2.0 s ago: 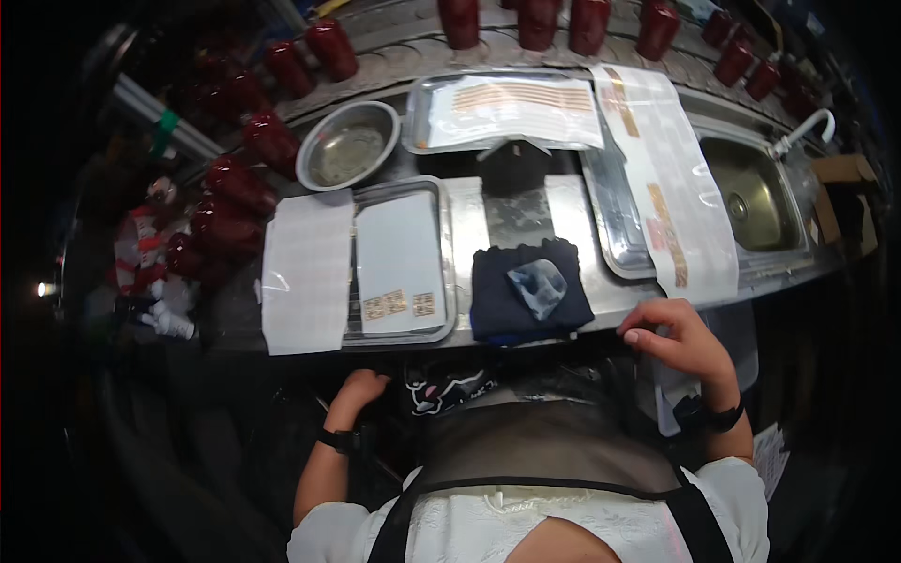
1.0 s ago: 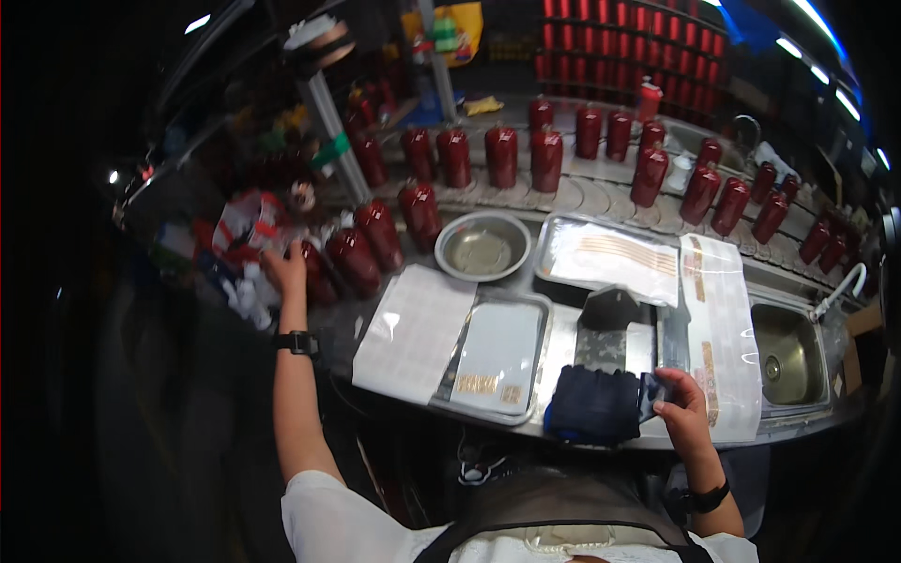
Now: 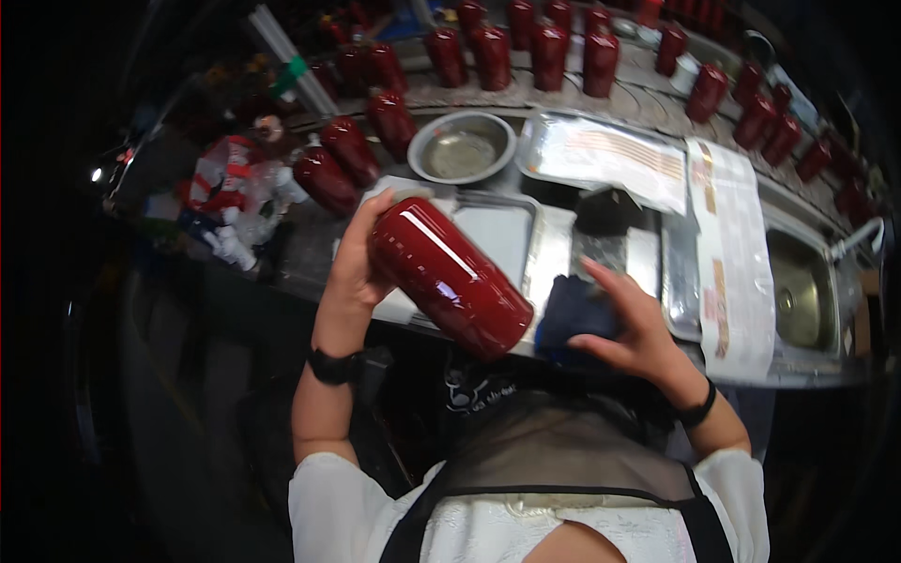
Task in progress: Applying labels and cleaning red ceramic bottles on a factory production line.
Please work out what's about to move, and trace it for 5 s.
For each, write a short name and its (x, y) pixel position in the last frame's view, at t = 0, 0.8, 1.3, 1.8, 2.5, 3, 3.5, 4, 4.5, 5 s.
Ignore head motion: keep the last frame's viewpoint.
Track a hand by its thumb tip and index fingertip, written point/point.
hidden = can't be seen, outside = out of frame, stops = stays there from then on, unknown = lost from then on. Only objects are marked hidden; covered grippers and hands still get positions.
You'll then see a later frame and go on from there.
blue-grey squeegee pad: hidden hidden (692, 295) (731, 179) hidden hidden hidden hidden hidden hidden
red ceramic bottle: (450, 276) (610, 276) (610, 267) stops
red ceramic bottle: (446, 58) (446, 58) (446, 58) (446, 58) (546, 32) (433, 20) (273, 235) (289, 212) (273, 197) (273, 197)
red ceramic bottle: (549, 56) (549, 56) (549, 56) (549, 56) (649, 70) (682, 83) (684, 71) (415, 98) (357, 217) (287, 249)
left hand: (383, 193)/(420, 196) (626, 241)/(598, 228) (543, 142)/(529, 144) (493, 29)/(462, 31) (541, 29)/(528, 33) outside (250, 193)/(255, 200) (273, 179)/(267, 188) (393, 248)/(327, 167) (297, 238)/(254, 240)
right hand: (582, 338)/(592, 266) (609, 350)/(642, 283) (679, 313)/(688, 266) (719, 175)/(722, 156) (644, 68)/(675, 63) (690, 78)/(717, 82) (721, 59)/(724, 53) (511, 88)/(517, 43) (334, 226)/(358, 148) (604, 72)/(620, 58)

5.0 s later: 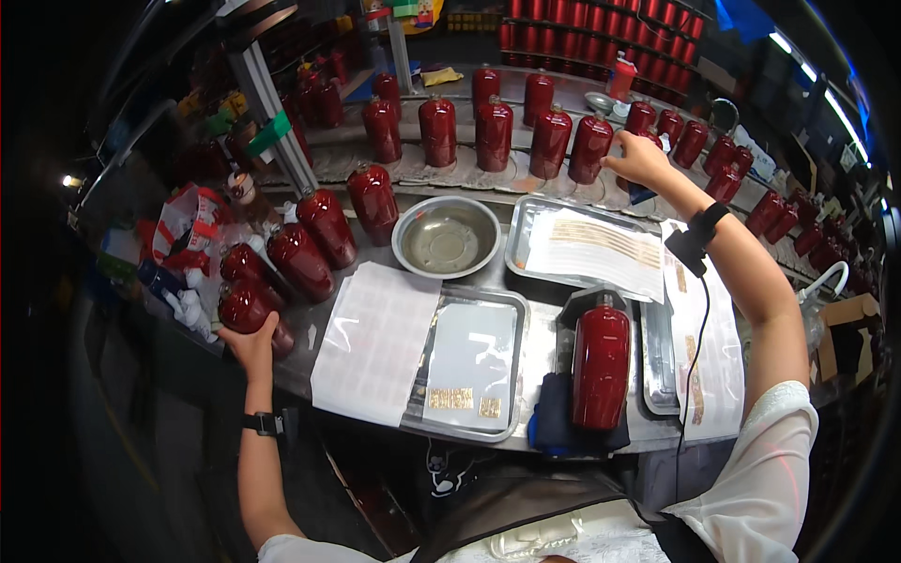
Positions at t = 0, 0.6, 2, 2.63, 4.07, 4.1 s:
red ceramic bottle: (255, 317) (242, 315) hidden (229, 304) stops
red ceramic bottle: (632, 166) (570, 146) (564, 214) (292, 356) (289, 335) (289, 335)
left hand: (270, 312)/(221, 309) (257, 310)/(218, 324) (383, 321)/(338, 261) (330, 338)/(258, 305) (383, 401)/(384, 380) (382, 403)/(384, 382)
right hand: (602, 163)/(617, 146) (536, 127)/(565, 104) (627, 187)/(616, 136) (555, 393)/(534, 274) (777, 406)/(759, 399) (775, 408)/(758, 401)

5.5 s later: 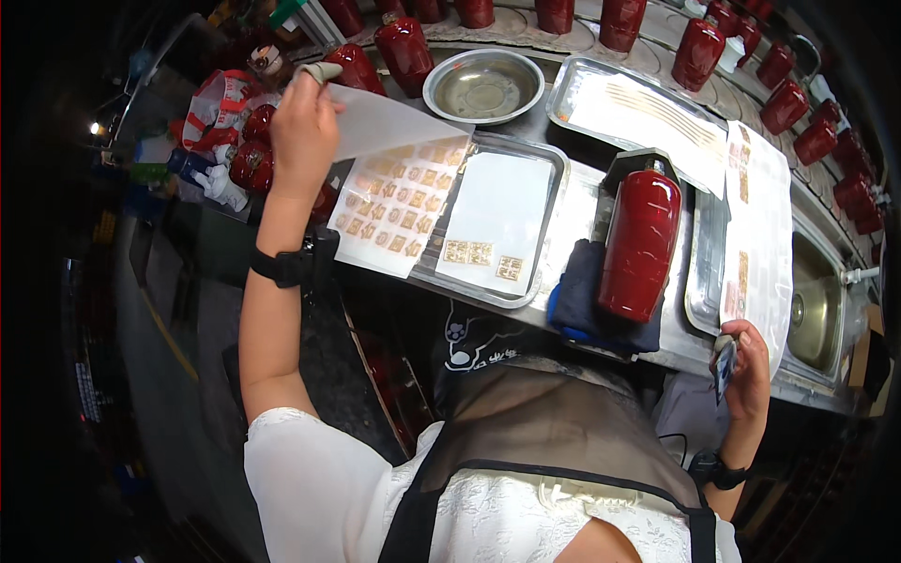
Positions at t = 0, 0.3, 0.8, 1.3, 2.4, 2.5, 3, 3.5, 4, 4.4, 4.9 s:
blue-grey squeegee pad: (722, 370) (734, 386) hidden hidden hidden hidden hidden hidden hidden hidden hidden
translucent white cover sheet: (387, 124) (376, 79) (676, 176) (776, 449) hidden hidden hidden hidden hidden hidden hidden
gold character decal label: hidden hidden hidden hidden (406, 123) (406, 123) (396, 127) (425, 93) (483, 92) (687, 175) (680, 200)
left hand: (325, 89)/(334, 71) (280, 39)/(285, 11) (692, 374)/(742, 380) (491, 162)/(485, 124) (628, 257)/(592, 194) (551, 203)/(544, 176) (382, 129)/(378, 119) (404, 93)/(410, 72) (457, 83)/(456, 75) (613, 184)/(625, 146) (652, 193)/(662, 172)
right hand: (747, 331)/(729, 329) (747, 327)/(728, 333) (659, 280)/(668, 241) (764, 479)/(765, 473) (661, 275)/(687, 221) (664, 278)/(688, 227) (662, 282)/(683, 235) (658, 287)/(681, 236) (654, 298)/(683, 233) (628, 335)/(679, 228) (644, 252)/(674, 208)

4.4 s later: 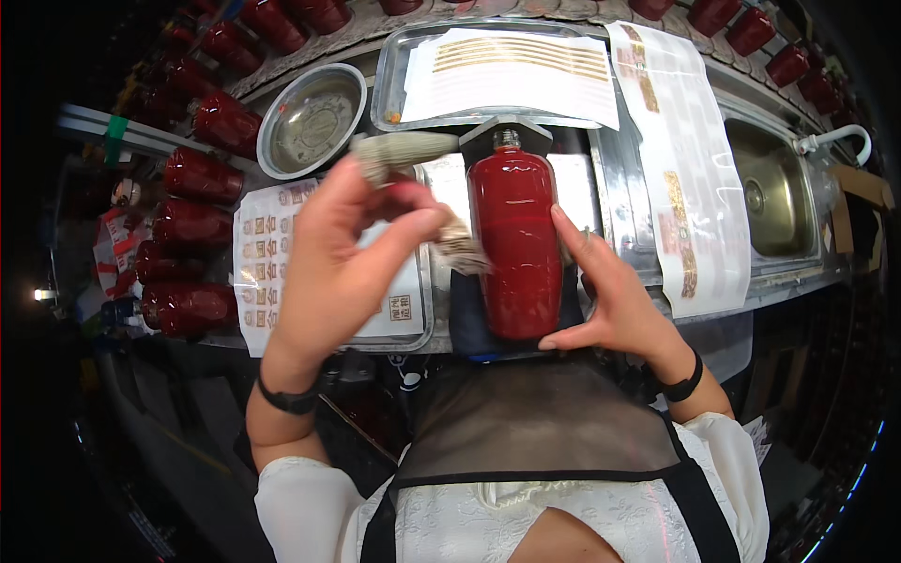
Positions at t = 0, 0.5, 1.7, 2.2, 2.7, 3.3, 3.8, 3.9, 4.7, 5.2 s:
gold character decal label: (458, 242) (522, 205) (512, 203) stops
left hand: (432, 216)/(435, 154) (509, 177)/(514, 144) (519, 249)/(472, 179) (524, 260)/(471, 182) (522, 256)/(471, 181) (521, 254)/(472, 181) (522, 252)/(473, 180) (522, 252)/(472, 179) (523, 253)/(475, 181) (522, 253)/(469, 174)
right hand: (544, 338)/(561, 203) (527, 247)/(556, 170) (535, 185)/(537, 154) (527, 203)/(535, 157) (526, 197)/(534, 157) (526, 194)/(535, 158) (526, 191)/(533, 159) (527, 190)/(535, 158) (528, 191)/(533, 160) (540, 167)/(531, 154)

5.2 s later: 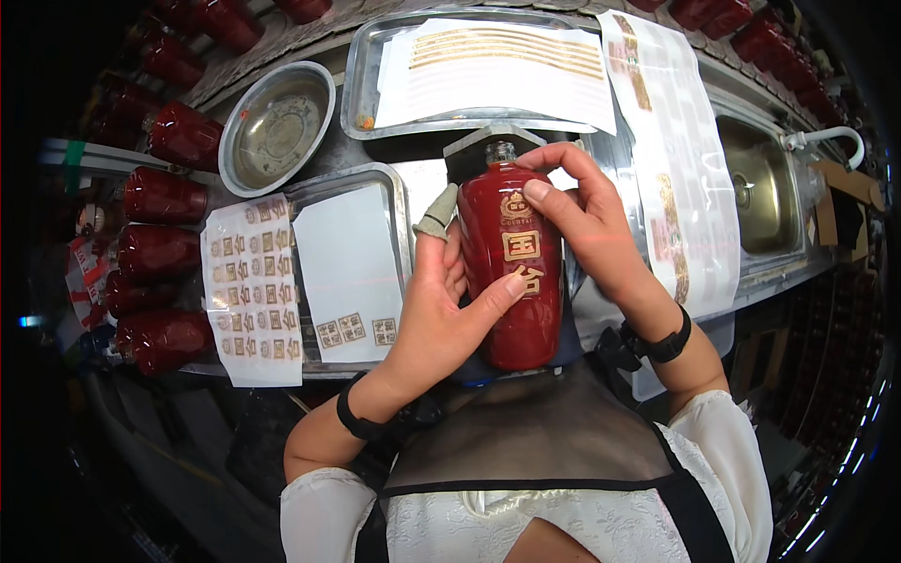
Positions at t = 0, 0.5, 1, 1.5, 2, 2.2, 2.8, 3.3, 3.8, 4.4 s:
blue-grey squeegee pad: hidden (581, 270) (572, 306) (571, 308) (571, 307) (570, 308) (572, 322) (568, 317) (569, 312) (570, 297)
left hand: (519, 279)/(455, 188) (516, 275)/(460, 190) (520, 278)/(463, 192) (518, 276)/(463, 190) (520, 273)/(467, 197) (519, 275)/(466, 195) (510, 264)/(463, 190) (507, 229)/(469, 184) (507, 225)/(474, 188) (506, 209)/(481, 179)
right hand: (537, 183)/(525, 165) (544, 186)/(533, 161) (531, 227)/(541, 168) (531, 228)/(539, 168) (532, 229)/(539, 169) (531, 227)/(539, 165) (534, 254)/(554, 175) (530, 234)/(547, 173) (533, 226)/(550, 170) (528, 213)/(548, 172)

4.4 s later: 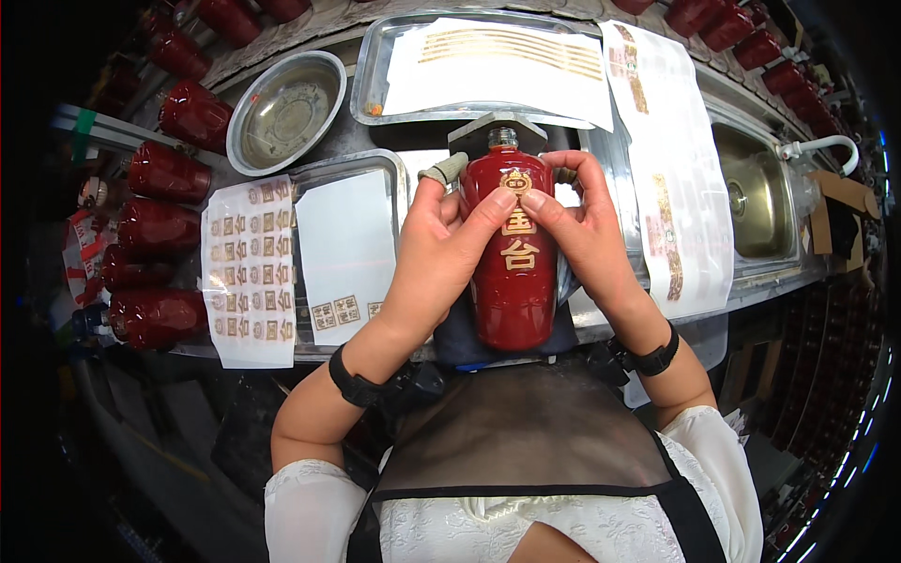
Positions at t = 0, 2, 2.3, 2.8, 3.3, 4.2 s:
blue-grey squeegee pad: (566, 281) (549, 242) (594, 243) (581, 239) (560, 253) (561, 250)
gold character decal label: (518, 220) (538, 201) (540, 207) (525, 217) (514, 225) (515, 225)
left hand: (506, 189)/(482, 164) (517, 245)/(485, 180) (521, 222)/(493, 191) (506, 235)/(478, 183) (510, 167)/(501, 156) (504, 168)/(497, 151)
right hand: (527, 197)/(547, 161) (574, 274)/(562, 273) (594, 235)/(609, 208) (594, 197)/(607, 177) (535, 181)/(554, 173) (523, 176)/(549, 166)

